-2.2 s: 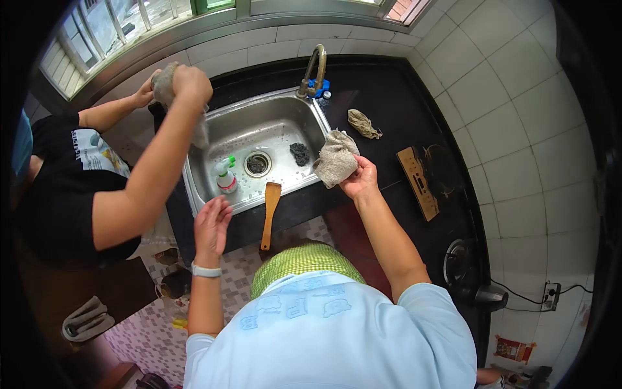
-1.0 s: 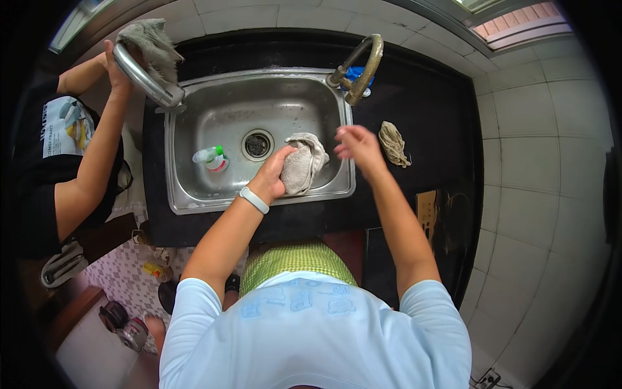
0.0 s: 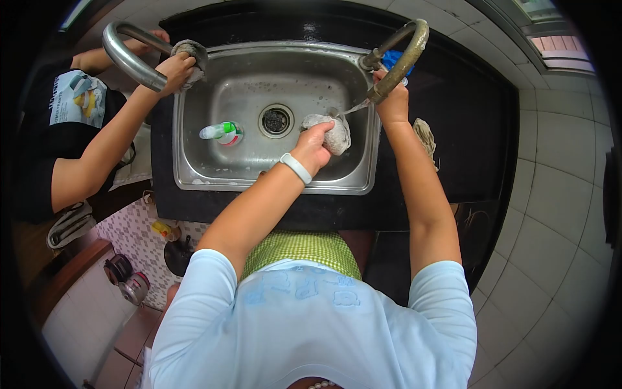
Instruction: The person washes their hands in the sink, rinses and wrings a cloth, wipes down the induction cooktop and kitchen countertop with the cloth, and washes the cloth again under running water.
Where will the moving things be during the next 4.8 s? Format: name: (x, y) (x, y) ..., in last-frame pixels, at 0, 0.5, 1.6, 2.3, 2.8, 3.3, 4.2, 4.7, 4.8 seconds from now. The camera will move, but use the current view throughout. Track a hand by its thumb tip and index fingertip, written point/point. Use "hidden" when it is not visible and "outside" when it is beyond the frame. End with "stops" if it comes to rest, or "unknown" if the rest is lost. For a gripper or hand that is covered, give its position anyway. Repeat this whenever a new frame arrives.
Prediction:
light grey cloth: (332, 132) (345, 106) (337, 93) (330, 98) (329, 108) (316, 126) (321, 126) (325, 122) (319, 122)
left hand: (331, 120)/(334, 117) (352, 103)/(345, 97) (334, 92)/(348, 96) (322, 96)/(342, 98) (321, 96)/(344, 106) (311, 94)/(334, 111) (319, 98)/(340, 100) (317, 92)/(341, 100) (311, 91)/(334, 102)
right hand: (377, 75)/(376, 70) (373, 82)/(371, 71) (327, 99)/(339, 105) (325, 94)/(335, 92) (314, 108)/(331, 109) (309, 120)/(323, 113) (325, 102)/(329, 97) (329, 90)/(337, 80) (313, 102)/(317, 95)

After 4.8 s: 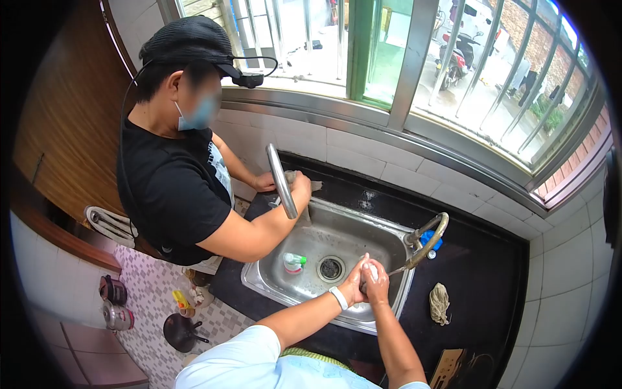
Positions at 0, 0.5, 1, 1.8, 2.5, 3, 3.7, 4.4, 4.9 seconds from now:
light grey cloth: (368, 276) (380, 274) (370, 287) (360, 280) (387, 275) (387, 293) (367, 298) hidden hidden
left hand: (369, 254)/(381, 265) (381, 266)/(377, 258) (370, 276)/(371, 269) (351, 252)/(350, 254) (376, 272)/(377, 271) (409, 250)/(407, 249) (398, 275)/(399, 275) (407, 258)/(402, 261) (383, 273)/(382, 270)
right hand: (369, 262)/(372, 258) (387, 262)/(379, 262) (377, 271)/(369, 271) (374, 294)/(376, 292) (394, 262)/(392, 257) (390, 260)/(385, 263) (374, 276)/(372, 268) (382, 260)/(381, 259) (387, 259)/(380, 258)

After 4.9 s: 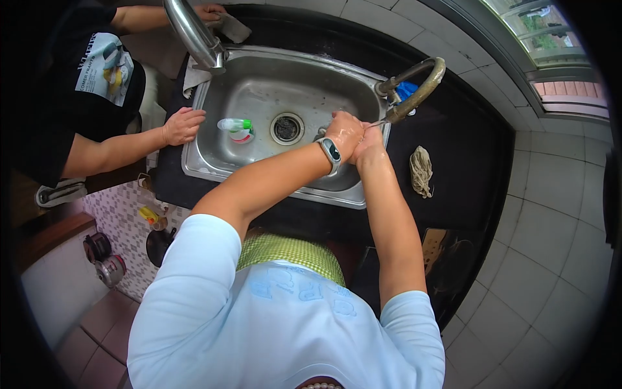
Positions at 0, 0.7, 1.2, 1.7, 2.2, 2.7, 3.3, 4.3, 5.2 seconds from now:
light grey cloth: hidden hidden (361, 138) (347, 122) (343, 116) (349, 137) (344, 121) (329, 139) (331, 137)
left hand: (353, 132)/(351, 128) (378, 125)/(376, 123) (341, 108)/(349, 115) (353, 130)/(362, 121) (331, 114)/(349, 119) (339, 121)/(354, 135) (283, 113)/(287, 118) (350, 119)/(357, 127) (350, 113)/(355, 119)
right hand: (357, 114)/(347, 111) (360, 103)/(354, 108) (377, 123)/(372, 127) (355, 109)/(360, 111) (330, 121)/(337, 118) (353, 136)/(335, 136) (399, 113)/(382, 107) (353, 121)/(354, 122) (371, 124)/(369, 123)

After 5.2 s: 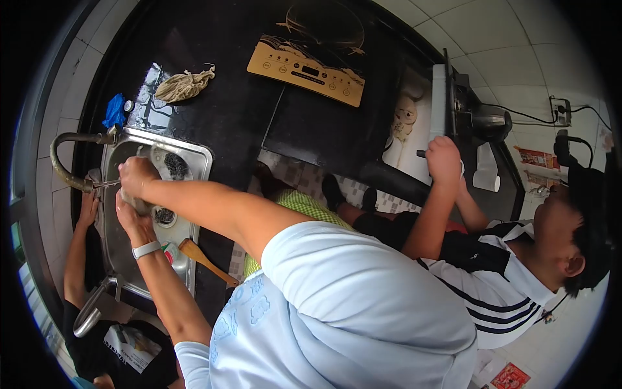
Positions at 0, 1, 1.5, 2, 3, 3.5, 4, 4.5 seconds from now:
light grey cloth: (139, 201) (127, 212) (121, 217) (121, 194) (125, 201) (134, 177) (116, 190) (133, 195)
left hand: (120, 187)/(126, 178) (112, 187)/(118, 175) (114, 204)/(121, 188) (110, 193)/(112, 187) (98, 217)/(102, 210) (134, 203)/(136, 205) (115, 187)/(117, 171) (109, 204)/(114, 182)
right hand: (122, 171)/(126, 167) (107, 189)/(111, 186) (117, 214)/(114, 203) (116, 190)/(122, 186) (127, 171)/(131, 170) (106, 156)/(106, 162) (131, 199)/(113, 193) (143, 158)/(137, 161)

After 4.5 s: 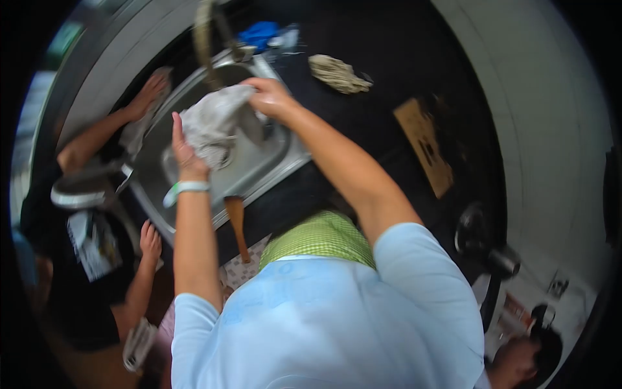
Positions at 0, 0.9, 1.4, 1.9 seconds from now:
light grey cloth: (219, 122) (244, 115) (221, 117) (225, 117)
left hand: (191, 105)/(214, 93) (237, 96)/(251, 91) (229, 104)/(240, 98) (220, 97)/(235, 91)
right hand: (258, 102)/(251, 96) (235, 101)/(240, 97) (211, 133)/(215, 120) (232, 89)/(232, 88)

